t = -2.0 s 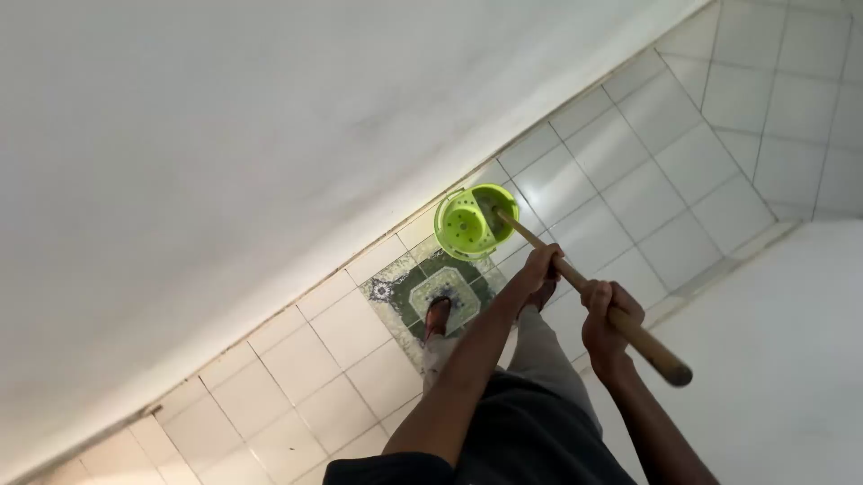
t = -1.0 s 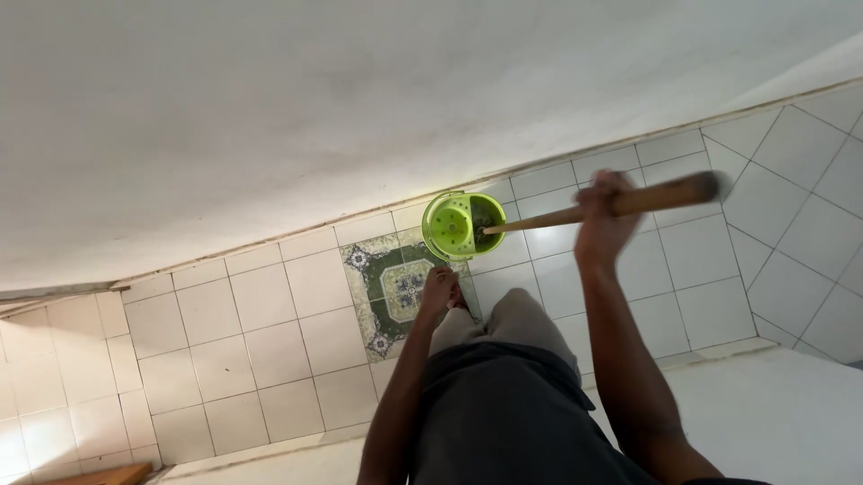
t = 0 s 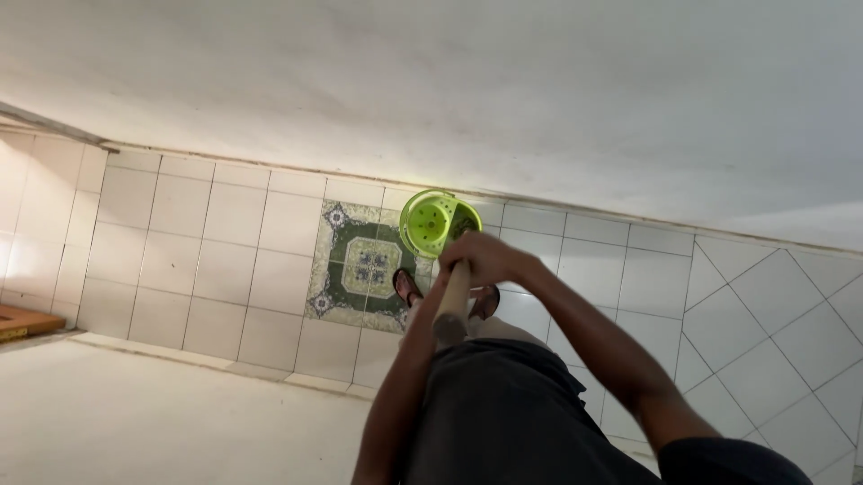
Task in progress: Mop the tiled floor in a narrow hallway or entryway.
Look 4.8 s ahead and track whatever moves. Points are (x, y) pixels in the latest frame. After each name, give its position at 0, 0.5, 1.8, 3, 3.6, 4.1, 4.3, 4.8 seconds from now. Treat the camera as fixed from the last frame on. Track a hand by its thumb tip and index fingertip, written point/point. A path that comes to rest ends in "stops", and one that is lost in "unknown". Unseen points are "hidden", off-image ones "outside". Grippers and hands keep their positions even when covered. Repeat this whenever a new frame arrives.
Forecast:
wooden-handled string mop: (460, 276) (523, 272) (544, 189) (483, 221) (558, 183) (492, 210) (535, 176) (488, 200)
left hand: (458, 251)/(470, 253) (521, 255)/(523, 261) (447, 238)/(450, 242) (433, 214)/(433, 215) (439, 210)/(440, 211) (443, 214)/(443, 216) (440, 212)/(440, 213) (436, 210)/(435, 210)
right hand: (453, 283)/(451, 279) (541, 314)/(563, 337) (489, 190)/(502, 202) (462, 197)/(458, 201) (508, 171)/(506, 183) (469, 188)/(474, 202) (517, 157)/(507, 174) (467, 181)/(466, 205)

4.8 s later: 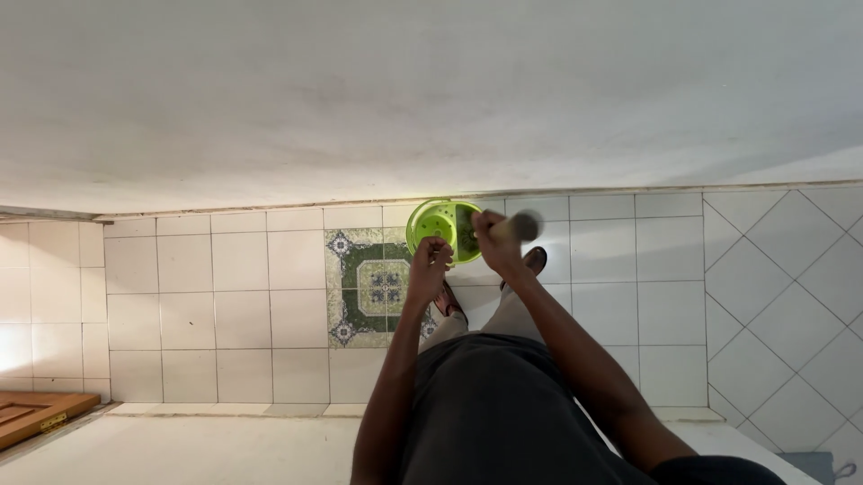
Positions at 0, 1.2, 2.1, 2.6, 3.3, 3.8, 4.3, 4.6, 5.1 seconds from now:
wooden-handled string mop: (499, 229) (518, 212) (508, 180) (516, 160) (495, 166) (488, 161) (459, 162) (448, 170) (449, 196)
left hand: (447, 246)/(446, 244) (466, 242)/(464, 239) (541, 187)/(505, 209) (544, 186)/(535, 166) (514, 186)/(507, 173) (511, 184)/(498, 154) (476, 181)/(465, 165) (472, 200)/(450, 167) (474, 227)/(472, 203)
right hand: (475, 214)/(477, 237) (490, 202)/(497, 219) (475, 208)/(470, 193) (474, 190)/(480, 169) (454, 168)/(469, 170) (442, 166)/(451, 175) (432, 171)/(444, 177) (429, 195)/(428, 173) (434, 197)/(438, 197)

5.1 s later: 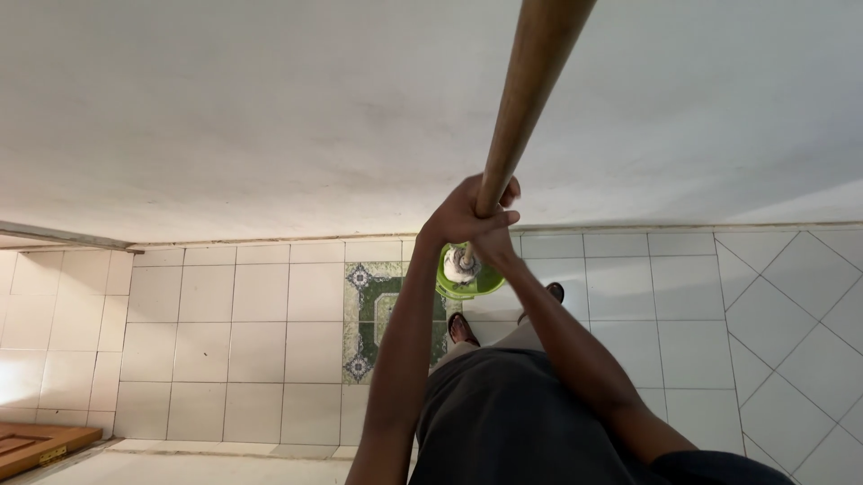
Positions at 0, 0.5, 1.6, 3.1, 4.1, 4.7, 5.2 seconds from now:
wooden-handled string mop: (488, 202) (491, 201) (490, 207) (549, 262) (617, 315) (626, 322) (632, 315)
left hand: (518, 219)/(515, 199) (512, 188)/(505, 213) (508, 196)/(500, 218) (559, 267)/(537, 264) (586, 279)/(566, 295) (601, 295)/(584, 309) (587, 278)/(584, 299)
right hand: (470, 209)/(472, 210) (467, 222)/(467, 219) (481, 230)/(484, 222) (654, 258)/(593, 275) (815, 403)/(707, 351) (807, 375)/(734, 371) (781, 388)/(762, 311)

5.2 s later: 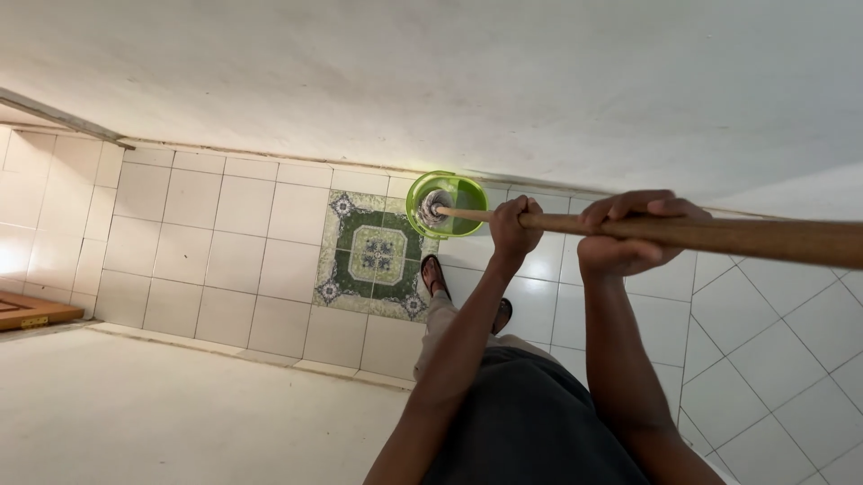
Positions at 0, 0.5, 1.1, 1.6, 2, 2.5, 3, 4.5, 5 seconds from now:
wooden-handled string mop: (556, 222) (548, 224) (514, 166) (463, 130) (423, 87) (430, 17) (409, 66) (554, 240) (517, 186)
left hand: (533, 199)/(527, 220) (512, 197)/(506, 220) (519, 198)/(533, 179) (485, 150)/(467, 161) (456, 110)/(454, 118) (442, 85)/(433, 91) (455, 104)/(445, 115) (534, 201)/(522, 227) (513, 176)/(493, 191)
right hand: (648, 265)/(656, 203) (625, 192)/(652, 223) (545, 119)/(576, 136) (458, 78)/(492, 85) (407, 29)/(437, 16) outside outside (753, 337)/(727, 255) (567, 124)/(603, 155)

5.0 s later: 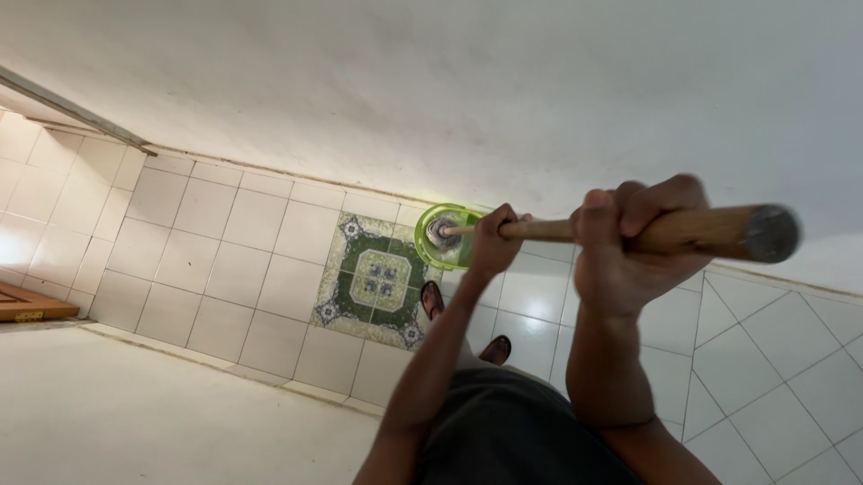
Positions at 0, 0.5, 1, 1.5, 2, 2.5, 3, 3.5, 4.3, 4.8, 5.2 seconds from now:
wooden-handled string mop: (539, 230) (520, 144) (473, 83) (436, 66) (432, 125) (546, 230) (596, 302) (575, 282) (579, 274) (550, 216) (513, 193)
left hand: (530, 218)/(510, 231) (524, 190)/(502, 194) (485, 136)/(481, 148) (458, 122)/(455, 130) (465, 154)/(462, 160) (535, 247)/(524, 242) (585, 277)/(556, 282) (542, 243)/(537, 264) (556, 288)/(541, 280) (526, 221)/(525, 226) (505, 187)/(500, 208)
right hand: (602, 182)/(635, 214) (568, 36)/(607, 51) outside outside (421, 60)/(447, 42) (627, 247)/(626, 238) outside/(775, 419) (728, 379)/(678, 304) (700, 352)/(733, 337) (731, 253)/(657, 232) (624, 143)/(606, 113)

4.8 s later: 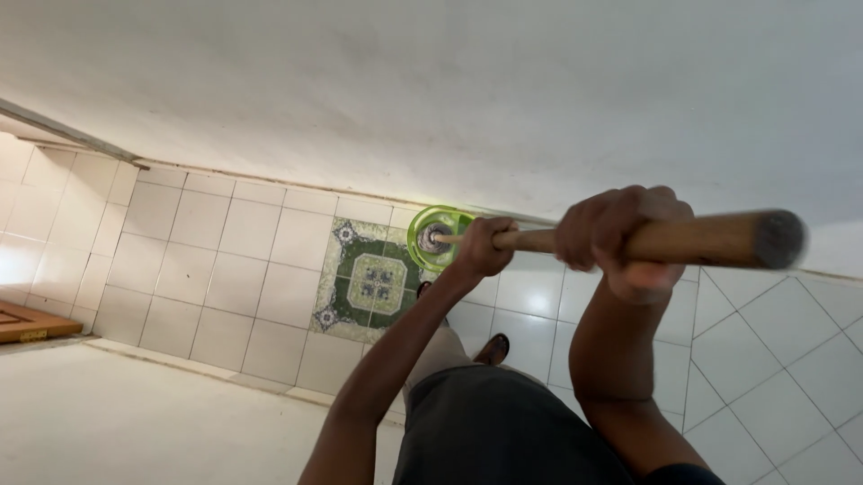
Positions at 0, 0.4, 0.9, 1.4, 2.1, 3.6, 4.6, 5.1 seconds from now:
wooden-handled string mop: (526, 240) (487, 220) (477, 188) (450, 135) (423, 100) (435, 178) (386, 115) (385, 209)
left hand: (510, 235)/(509, 240) (487, 203)/(483, 223) (493, 223)/(477, 224) (474, 169)/(473, 178) (455, 131)/(446, 154) (468, 184)/(467, 190) (431, 134)/(429, 144) (422, 207)/(402, 179)
right hand: (683, 306)/(619, 274) (567, 206)/(557, 162) (491, 127)/(519, 130) (444, 55)/(473, 42) (390, 11)/(437, 1) (405, 88)/(431, 110) (333, 34)/(353, 19) (363, 237)/(343, 222)

